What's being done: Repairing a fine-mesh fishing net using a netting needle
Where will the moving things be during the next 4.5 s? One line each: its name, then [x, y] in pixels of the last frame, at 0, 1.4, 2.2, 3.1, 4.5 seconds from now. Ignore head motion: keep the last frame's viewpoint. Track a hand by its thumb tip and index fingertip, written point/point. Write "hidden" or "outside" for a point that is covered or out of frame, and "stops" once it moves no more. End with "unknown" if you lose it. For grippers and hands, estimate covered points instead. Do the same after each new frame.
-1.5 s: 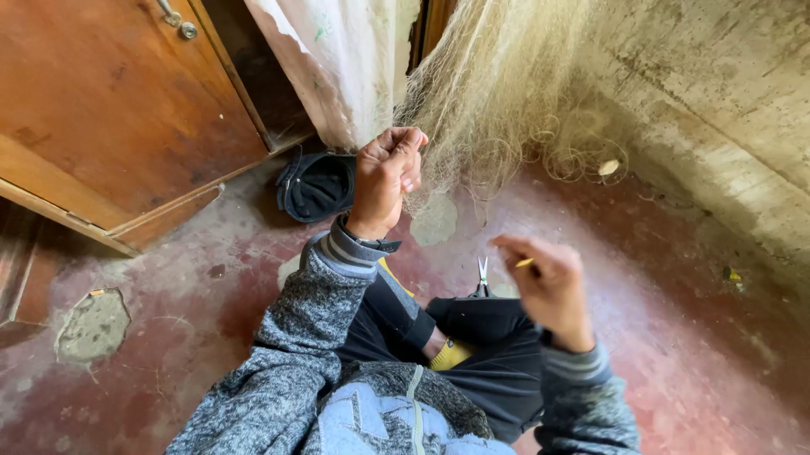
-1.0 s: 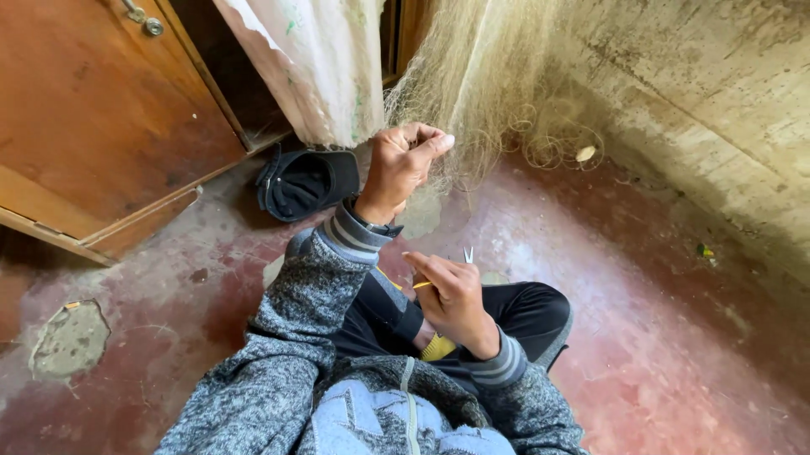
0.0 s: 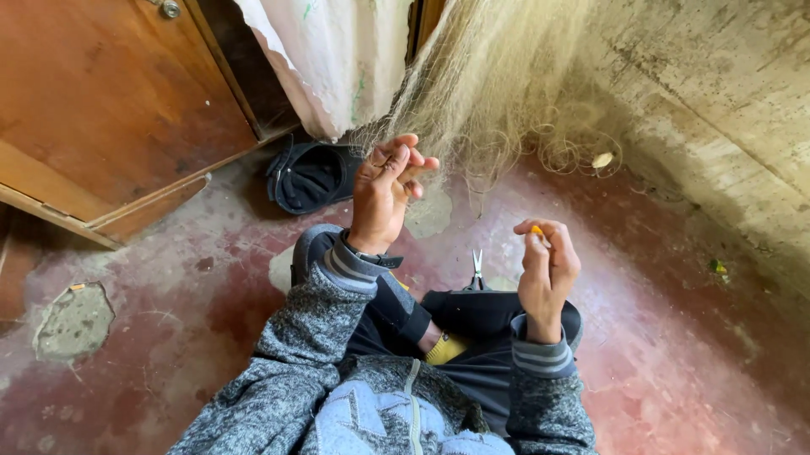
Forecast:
orange netting needle: [538, 231] [452, 161] [447, 161] [602, 157] [453, 122]
left hand: [403, 149]/[413, 140] [391, 163]/[396, 179] [417, 161]/[419, 172] [430, 147]/[435, 143] [406, 143]/[412, 142]
right hand: [535, 236]/[522, 229] [455, 163]/[450, 154] [456, 160]/[450, 154] [610, 156]/[600, 149] [463, 126]/[457, 120]

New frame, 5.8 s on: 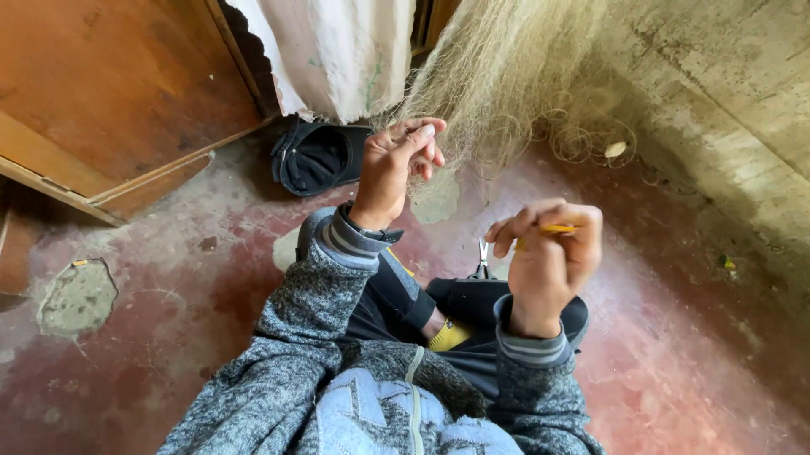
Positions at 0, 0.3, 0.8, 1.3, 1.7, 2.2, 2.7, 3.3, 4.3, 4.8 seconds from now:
orange netting needle: [552, 230] [498, 207] [566, 176] [588, 192] [604, 75] [616, 83] [587, 134] [675, 36] [500, 142] [488, 145]
left hand: [430, 126]/[440, 122] [430, 131]/[439, 123] [425, 134]/[435, 123] [425, 132]/[434, 124] [441, 136]/[444, 133] [449, 132]/[454, 126] [457, 132]/[456, 127] [447, 127]/[450, 126] [432, 127]/[440, 124] [437, 127]/[450, 124]
right hand: [534, 226]/[547, 225] [483, 210]/[467, 204] [538, 173]/[526, 166] [553, 179]/[542, 173] [567, 72]/[556, 68] [580, 79]/[570, 74] [541, 128]/[530, 117] [620, 28]/[608, 34] [475, 135]/[470, 137] [468, 139]/[460, 130]

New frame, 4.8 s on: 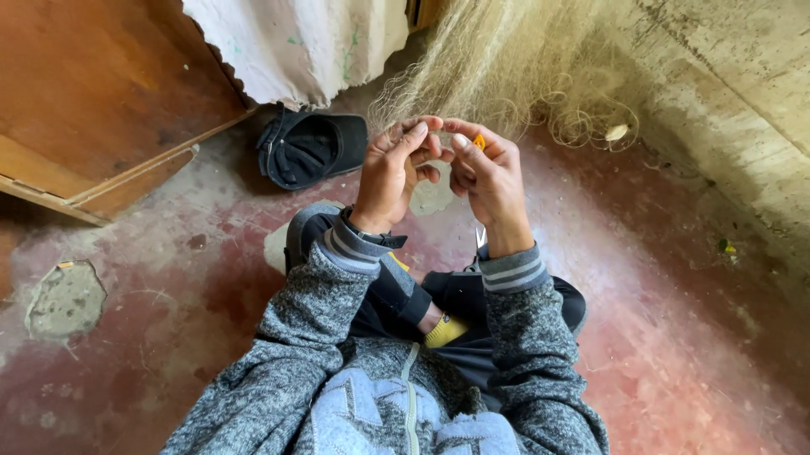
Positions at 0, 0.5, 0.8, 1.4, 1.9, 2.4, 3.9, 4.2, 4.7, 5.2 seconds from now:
orange netting needle: [478, 143] [517, 149] [543, 153] [567, 187] [503, 243] [601, 314] hidden [503, 174] [571, 209] [561, 225]
pale fine-mesh fishing net: [504, 63] [511, 65] [514, 68] [514, 80] [516, 90] [548, 85] [520, 71] [505, 70] [516, 78] [524, 80]
left hand: [423, 124]/[438, 120] [417, 131]/[438, 135] [406, 138]/[427, 138] [436, 175]/[451, 180] [468, 177]/[496, 178] [429, 142]/[452, 144] [473, 158]/[479, 160] [468, 158]/[468, 156] [452, 160]/[455, 161] [444, 163]/[449, 166]
right hand: [456, 138]/[448, 127] [492, 141]/[486, 140] [517, 143]/[513, 142] [552, 172]/[553, 156] [512, 233]/[495, 233] [612, 305]/[594, 293] [502, 242]/[454, 231] [519, 163]/[497, 146] [587, 200]/[579, 193] [574, 215]/[566, 211]

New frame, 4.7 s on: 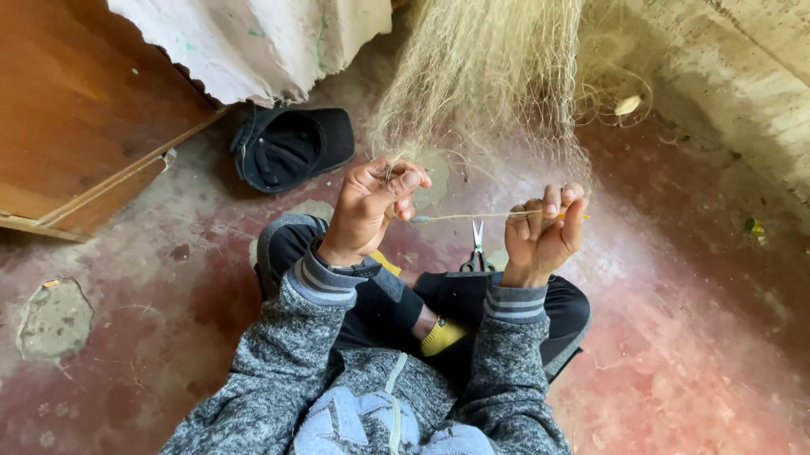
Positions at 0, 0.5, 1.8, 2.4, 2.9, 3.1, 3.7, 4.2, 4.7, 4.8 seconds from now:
orange netting needle: [562, 216] [552, 233] [541, 229] [488, 209] [522, 243] [554, 247] [551, 228] [542, 225] [545, 231] [547, 231]
pale fine-mesh fishing net: [487, 70] [498, 70] [487, 70] [482, 71] [500, 69] [510, 71] [499, 73] [495, 63] [499, 69] [502, 69]
left hand: [415, 173]/[419, 173] [409, 176]/[415, 178] [403, 171]/[412, 171] [438, 188]/[448, 187] [420, 157]/[427, 140] [398, 154]/[399, 150] [414, 182]/[428, 180] [382, 176]/[395, 176] [375, 174]/[385, 175] [376, 175]/[386, 176]
right hand: [580, 204]/[570, 197] [567, 220]/[557, 217] [553, 212]/[547, 201] [477, 216]/[464, 198] [535, 228]/[520, 223] [568, 234]/[556, 228] [543, 218]/[522, 194] [521, 227]/[512, 219] [552, 220]/[543, 219] [555, 217]/[546, 218]

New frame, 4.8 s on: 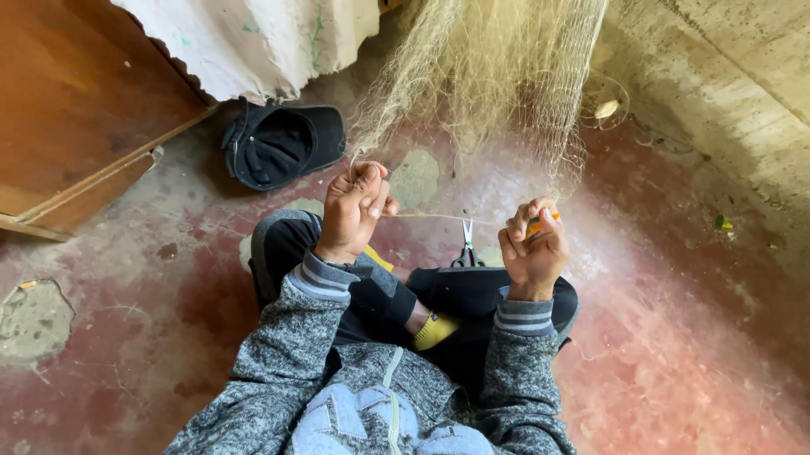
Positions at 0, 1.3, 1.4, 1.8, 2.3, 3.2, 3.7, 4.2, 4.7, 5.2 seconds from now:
orange netting needle: [538, 225] [520, 226] [518, 226] [518, 228] [527, 229] [521, 229] [522, 231] stops
pale fine-mesh fishing net: [496, 70] [487, 78] [488, 79] [487, 82] [496, 85] [487, 88] stops
left hand: [374, 170]/[384, 171] [363, 171]/[371, 176] [364, 169]/[372, 177] [365, 176]/[368, 185] [364, 170]/[370, 158] [351, 178]/[354, 185] [345, 178]/[351, 189] [345, 176]/[351, 187] [347, 179]/[351, 191] [349, 181]/[353, 194]
right hand: [545, 212]/[537, 213] [527, 208]/[515, 209] [526, 208]/[513, 209] [526, 210]/[514, 210] [536, 213]/[524, 212] [533, 213]/[519, 211] [531, 214]/[518, 214] [533, 216]/[520, 216] stops

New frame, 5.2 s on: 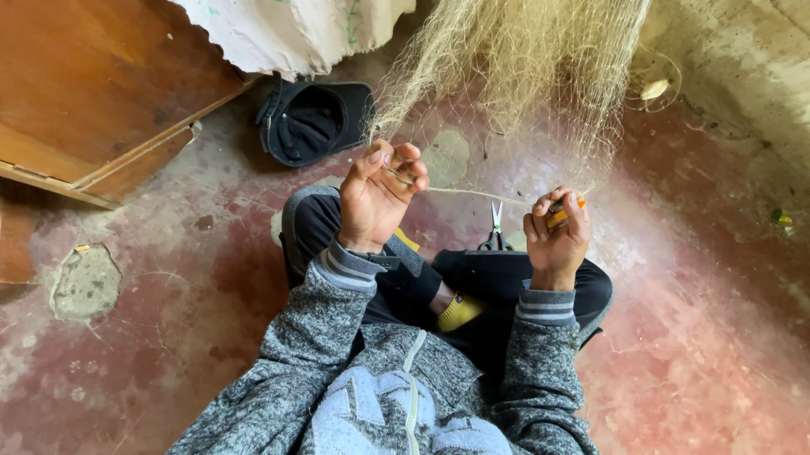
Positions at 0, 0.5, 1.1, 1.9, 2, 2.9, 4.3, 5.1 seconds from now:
orange netting needle: [561, 215] [568, 209] [493, 102] [466, 82] [471, 83] [538, 105] [724, 168] [581, 123]
pale fine-mesh fishing net: [529, 63] [524, 64] [471, 48] [475, 40] [478, 38] [488, 51] [477, 73] [496, 74]
left hand: [380, 153]/[383, 167] [391, 159]/[394, 173] [409, 161]/[420, 133] [444, 175]/[454, 161] [447, 176]/[451, 168] [461, 181]/[469, 178] [386, 159]/[392, 168] [385, 164]/[393, 169]
right hand: [573, 197]/[558, 195] [566, 186]/[557, 178] [452, 101]/[444, 139] [447, 54]/[435, 79] [452, 57]/[439, 82] [524, 71]/[495, 97] [724, 162]/[744, 121] [581, 135]/[563, 109]

